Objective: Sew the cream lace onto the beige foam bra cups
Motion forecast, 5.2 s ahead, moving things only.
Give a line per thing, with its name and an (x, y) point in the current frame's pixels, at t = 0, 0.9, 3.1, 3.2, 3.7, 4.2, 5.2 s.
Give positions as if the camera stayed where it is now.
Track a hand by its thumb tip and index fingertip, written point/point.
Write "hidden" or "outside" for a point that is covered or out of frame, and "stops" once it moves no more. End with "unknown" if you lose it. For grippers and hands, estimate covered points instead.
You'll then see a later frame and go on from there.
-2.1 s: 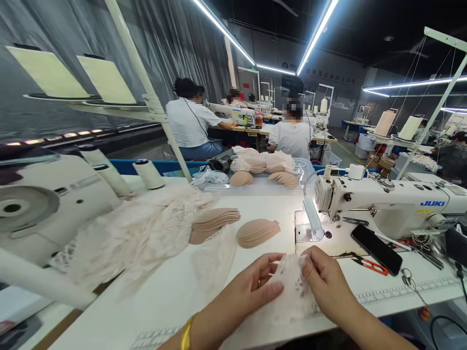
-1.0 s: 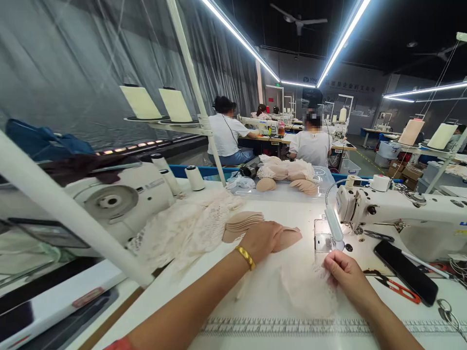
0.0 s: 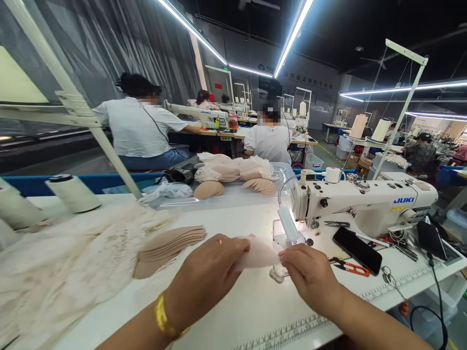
cream lace piece: (261, 257) (255, 250) (259, 292) (258, 296) (265, 298) (267, 292) (297, 291)
beige foam bra cup: (253, 253) (278, 255) (261, 300) (261, 304) (269, 306) (277, 297) (293, 283)
right hand: (289, 261)/(278, 268) (304, 257)/(294, 265) (275, 315)/(274, 294) (274, 324)/(272, 302) (285, 305)/(293, 263) (289, 297)/(297, 259) (295, 274)/(291, 280)

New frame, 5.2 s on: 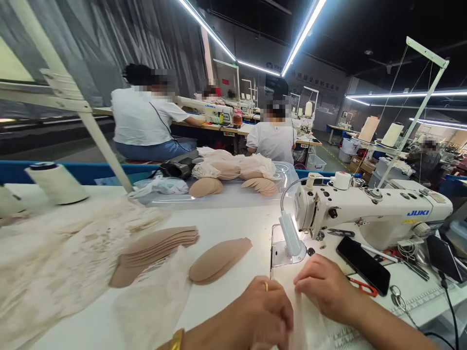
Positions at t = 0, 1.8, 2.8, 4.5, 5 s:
cream lace piece: (298, 311) (293, 285) (290, 276) (290, 266) (294, 263)
beige foam bra cup: (296, 306) (293, 277) (290, 267) (291, 260) (294, 258)
left hand: (275, 339)/(278, 341) (265, 283)/(276, 287) (264, 274)/(276, 275) unknown
right hand: (296, 289)/(291, 297) (313, 266)/(305, 277) (313, 256)/(305, 258) (304, 259)/(299, 263) (312, 249)/(306, 253)

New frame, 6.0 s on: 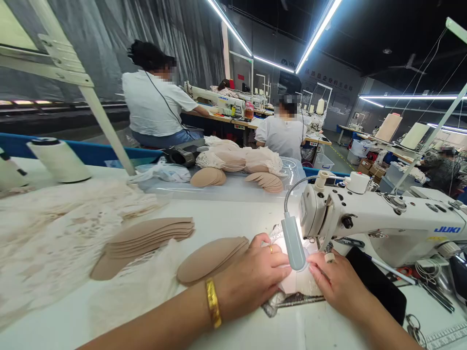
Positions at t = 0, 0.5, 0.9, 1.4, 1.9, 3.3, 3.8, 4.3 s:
cream lace piece: (292, 269) (287, 261) (285, 250) (274, 234) stops
beige foam bra cup: (294, 265) (288, 255) (285, 245) (281, 234) stops
cream lace piece: (139, 287) (139, 287) (139, 287) (139, 287) (124, 331) outside outside outside
right hand: (314, 266)/(306, 270) (308, 278)/(305, 290) (309, 271)/(305, 278) (310, 275)/(301, 277) (301, 295)/(293, 307) (285, 307)/(280, 326) (278, 286)/(284, 302) (286, 278)/(280, 291)

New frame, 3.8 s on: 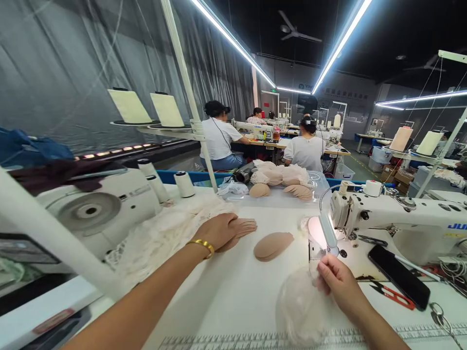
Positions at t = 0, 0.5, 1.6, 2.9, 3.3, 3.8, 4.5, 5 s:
cream lace piece: (305, 306) (305, 304) (309, 249) (295, 251) (298, 247) (306, 247) (309, 249) (309, 279)
beige foam bra cup: (237, 226) hidden (302, 246) (316, 262) (319, 258) (322, 256) (321, 255) (305, 277)
right hand: (317, 261)/(321, 276) (323, 254)/(317, 268) (330, 261)/(317, 265) (335, 275)/(325, 282) (337, 267)/(328, 270) (338, 260)/(333, 265) (339, 260)/(330, 263) (314, 269)/(316, 253)

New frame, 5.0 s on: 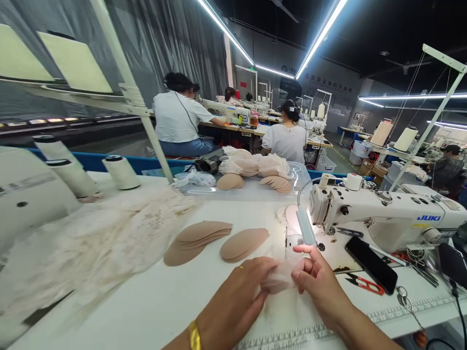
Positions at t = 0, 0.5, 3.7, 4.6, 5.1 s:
cream lace piece: (283, 280) (264, 314) (304, 264) (303, 259) (306, 252)
beige foam bra cup: (279, 280) (279, 327) (303, 256) (302, 251) (302, 245)
left hand: (260, 285)/(276, 265) (260, 316)/(268, 287) (289, 264)/(294, 272) (297, 253)/(302, 265) (301, 252)/(305, 262)
right hand: (289, 270)/(292, 252) (293, 337)/(298, 297) unknown

